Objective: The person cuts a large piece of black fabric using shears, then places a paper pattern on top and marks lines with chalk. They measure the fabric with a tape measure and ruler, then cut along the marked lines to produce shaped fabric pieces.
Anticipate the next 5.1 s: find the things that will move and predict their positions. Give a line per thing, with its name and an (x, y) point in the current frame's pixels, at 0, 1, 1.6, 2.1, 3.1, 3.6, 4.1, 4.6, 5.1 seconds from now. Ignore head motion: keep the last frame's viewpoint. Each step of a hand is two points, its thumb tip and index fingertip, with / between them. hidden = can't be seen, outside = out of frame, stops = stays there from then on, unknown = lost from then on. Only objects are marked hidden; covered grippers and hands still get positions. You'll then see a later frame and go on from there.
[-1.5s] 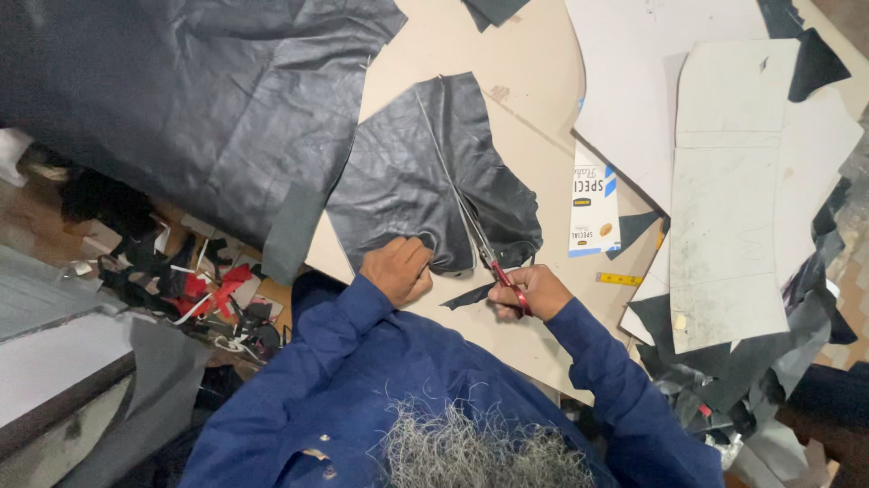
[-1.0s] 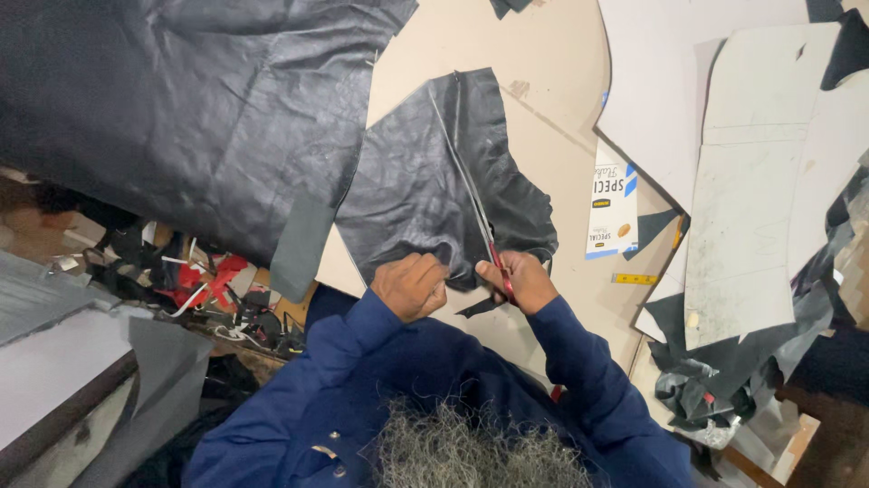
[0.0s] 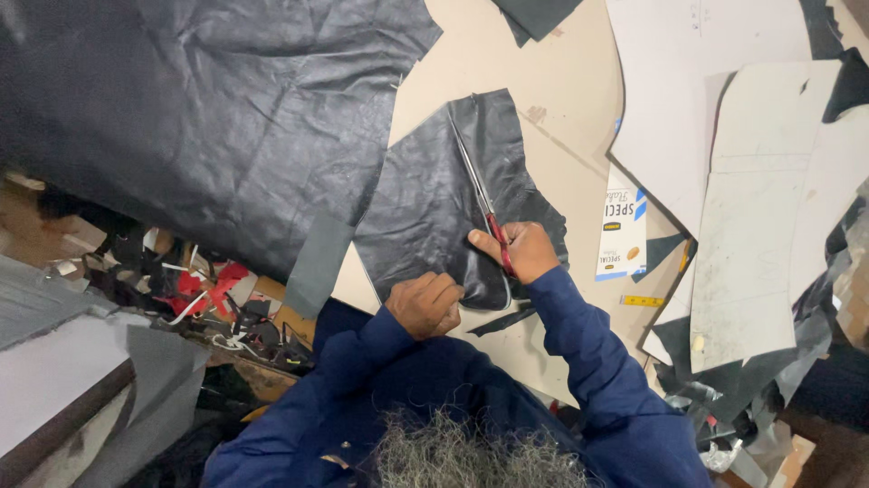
red-handled shears: (490, 217) (590, 322) (577, 307) stops
large black leather hide: (231, 129) (231, 129) (231, 129) (153, 97) (348, 121) (357, 124) (361, 89) (380, 95) (368, 90)
squarish black leather panel: (424, 214) (472, 216) (601, 70) stops
left hand: (450, 299)/(458, 291) (501, 149)/(506, 128) (201, 248)/(169, 241) outside (260, 243)/(286, 207) outside (88, 28)/outside (121, 10)/outside outside
right hand: (471, 237)/(505, 260) (545, 328)/(566, 344) (550, 288)/(562, 271) outside (508, 236)/(533, 226) (480, 225)/(525, 223) unknown

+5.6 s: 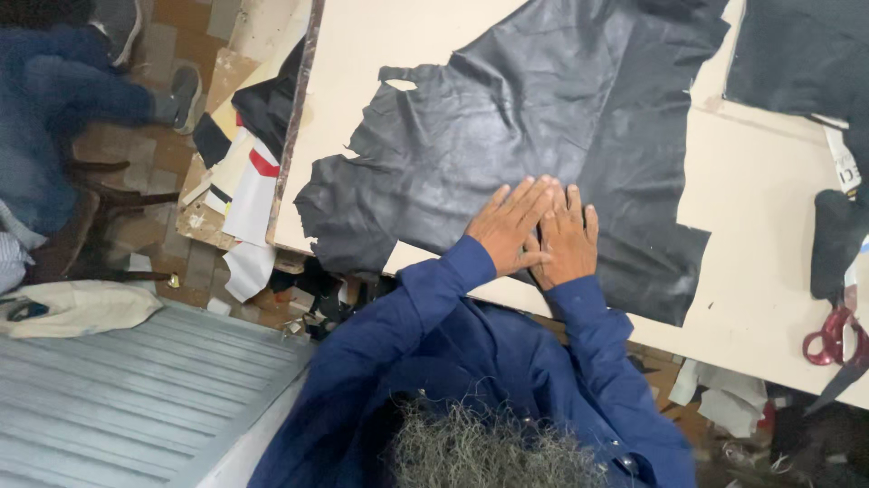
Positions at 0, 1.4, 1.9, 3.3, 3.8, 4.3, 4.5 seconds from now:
red-handled shears: (842, 312) (572, 306) (644, 238) (847, 248) stops
long white paper pattern: outside outside outside outside outside outside (684, 174)
left hand: (536, 242)/(535, 170) (341, 255)/(344, 260) (383, 290)/(356, 289) (580, 194)/(552, 132) (611, 259)/(627, 208) (482, 180)/(499, 157) (366, 120)/(443, 101)
right hand: (540, 233)/(562, 191) (607, 323)/(609, 329) (681, 251)/(648, 262) outside unknown

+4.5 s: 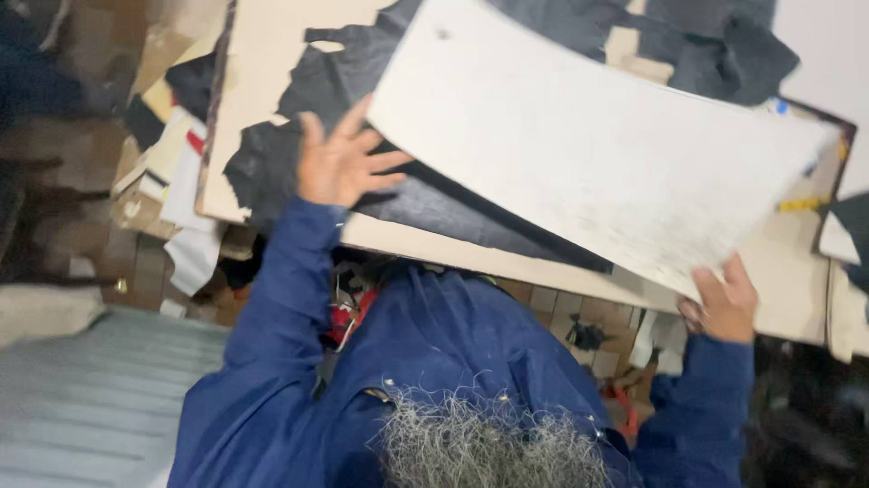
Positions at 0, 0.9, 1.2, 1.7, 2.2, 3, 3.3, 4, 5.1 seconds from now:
long white paper pattern: (591, 149) (482, 143) (524, 142) (503, 135) (503, 135) (510, 147) (531, 112) (547, 95) (520, 81)
small pale tailor's chalk: hidden (662, 232) (642, 208) (403, 186) (344, 177) (673, 259) (689, 216) (702, 193) (573, 163)
left hand: (303, 117)/(376, 98) (355, 152)/(340, 144) (350, 154)/(336, 146) (345, 140)/(331, 137) (340, 144)/(328, 142) (357, 151)/(344, 144) (363, 122)/(357, 113) (384, 88)/(375, 84) (371, 87)/(354, 86)
right hand: (700, 275)/(704, 249) (630, 234)/(655, 226) (631, 210)/(642, 194) (402, 188)/(403, 179) (350, 180)/(344, 178) (664, 251)/(658, 249) (667, 203)/(674, 205) (676, 175)/(681, 179) (568, 168)/(573, 158)

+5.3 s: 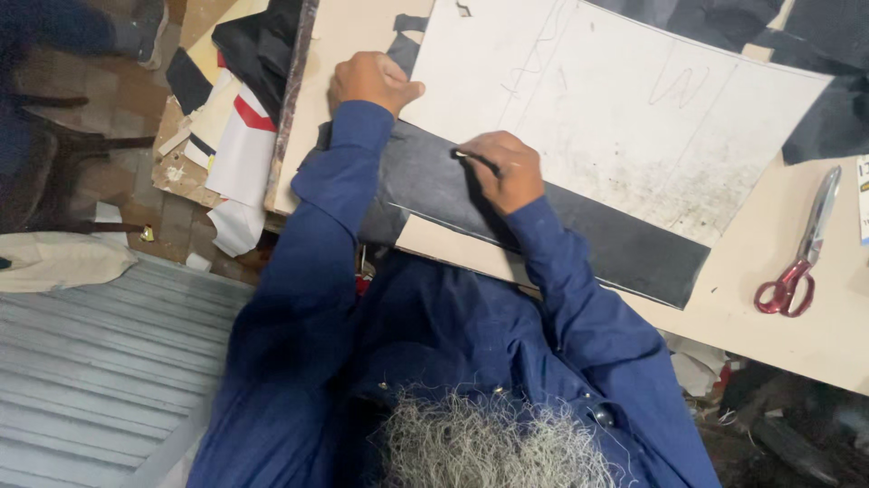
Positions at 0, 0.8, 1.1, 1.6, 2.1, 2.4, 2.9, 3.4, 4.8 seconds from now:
long white paper pattern: (604, 111) (604, 111) (637, 116) (664, 64) (664, 58) (662, 62) (638, 80) (637, 57) outside
small pale tailor's chalk: (462, 155) (626, 214) (760, 264) (788, 177) (781, 171) (794, 165) (780, 178) (698, 132) (808, 254)
left hand: (418, 89)/(400, 85) (416, 80)/(396, 78) (433, 79)/(412, 74) (453, 37)/(442, 23) (458, 28)/(436, 16) (456, 29)/(436, 18) (451, 35)/(433, 23) (443, 44)/(421, 33) outside
right hand: (470, 158)/(465, 148) (633, 221)/(634, 213) (770, 268)/(765, 259) (779, 167)/(786, 171) (767, 161)/(777, 162) (778, 156)/(788, 158) (763, 166)/(772, 172) (716, 142)/(707, 124) outside

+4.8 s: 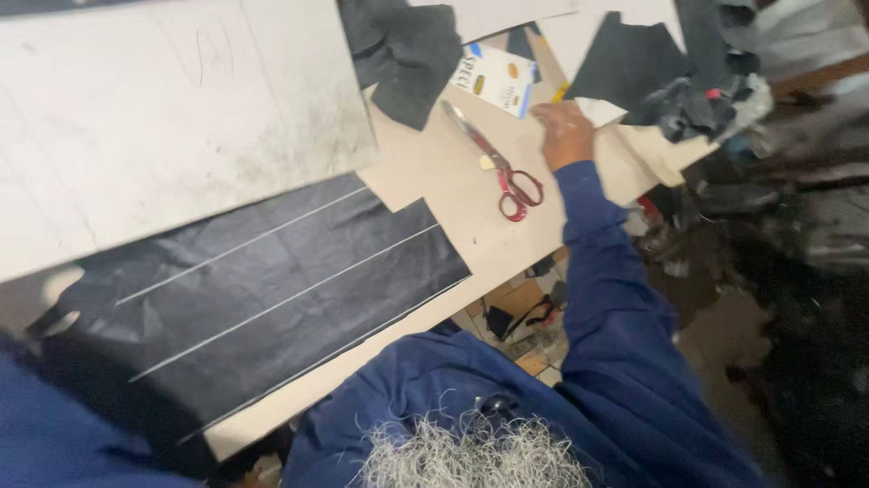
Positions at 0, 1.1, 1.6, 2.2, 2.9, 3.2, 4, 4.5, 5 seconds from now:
long white paper pattern: (170, 115) outside stops
yellow tape measure: (559, 95) (390, 206) (266, 316) (248, 263) (297, 266) (236, 311) (249, 274) (246, 277) (252, 273)
left hand: (53, 202)/(33, 201) (298, 323)/(287, 297) (125, 412)/(140, 402) (41, 379)/(40, 384) outside (318, 390)/(285, 335) (40, 378)/(29, 386) (38, 390)/(17, 411) (55, 376)/(1, 418)
right hand: (546, 122)/(535, 113) (315, 290)/(310, 281) (333, 280)/(332, 273) (353, 203)/(363, 195) (503, 65)/(496, 47) (346, 341)/(347, 323) (342, 217)/(353, 221) (330, 217)/(344, 222) (340, 218)/(355, 222)

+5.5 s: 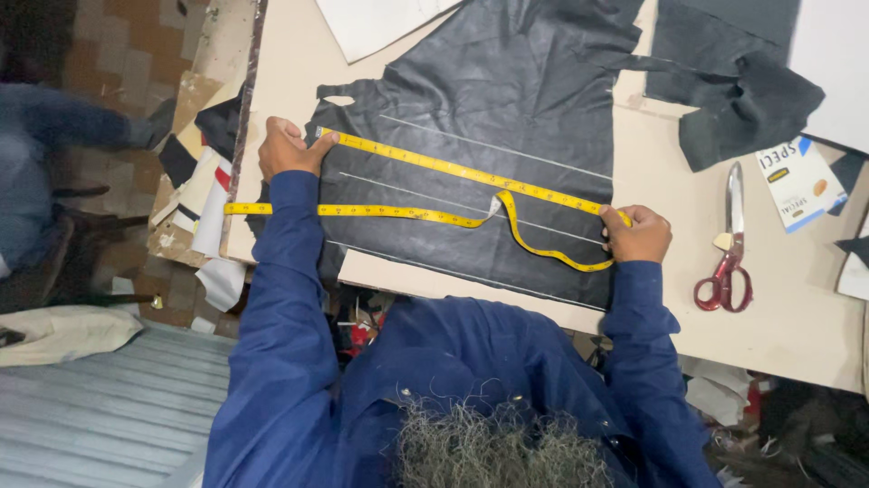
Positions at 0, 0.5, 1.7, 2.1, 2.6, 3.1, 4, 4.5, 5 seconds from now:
large black leather hide: (475, 149) (475, 149) (468, 236) (461, 231) (477, 242) (471, 236) (482, 241) (460, 238) (460, 238)
squarish black leather panel: (717, 47) (717, 47) (717, 47) (717, 47) (717, 47) (717, 47) (717, 47) (727, 65) (590, 145)
yellow tape measure: (500, 192) (533, 176) (841, 248) stops
left hand: (337, 138)/(294, 135) (315, 135)/(299, 135) (308, 302)/(286, 312) (393, 235)/(357, 207) (405, 187)/(399, 141) (392, 148)/(376, 115) (430, 168)/(409, 129) (418, 202)/(378, 155) (483, 235)/(469, 180)
right hand: (608, 204)/(612, 218) (602, 190)/(608, 192) (609, 335)/(632, 337) (514, 279)/(520, 243) (575, 166)/(582, 164) (577, 166)/(587, 166) (623, 138)/(633, 143) (739, 67)/(740, 63) (655, 83)/(644, 67)

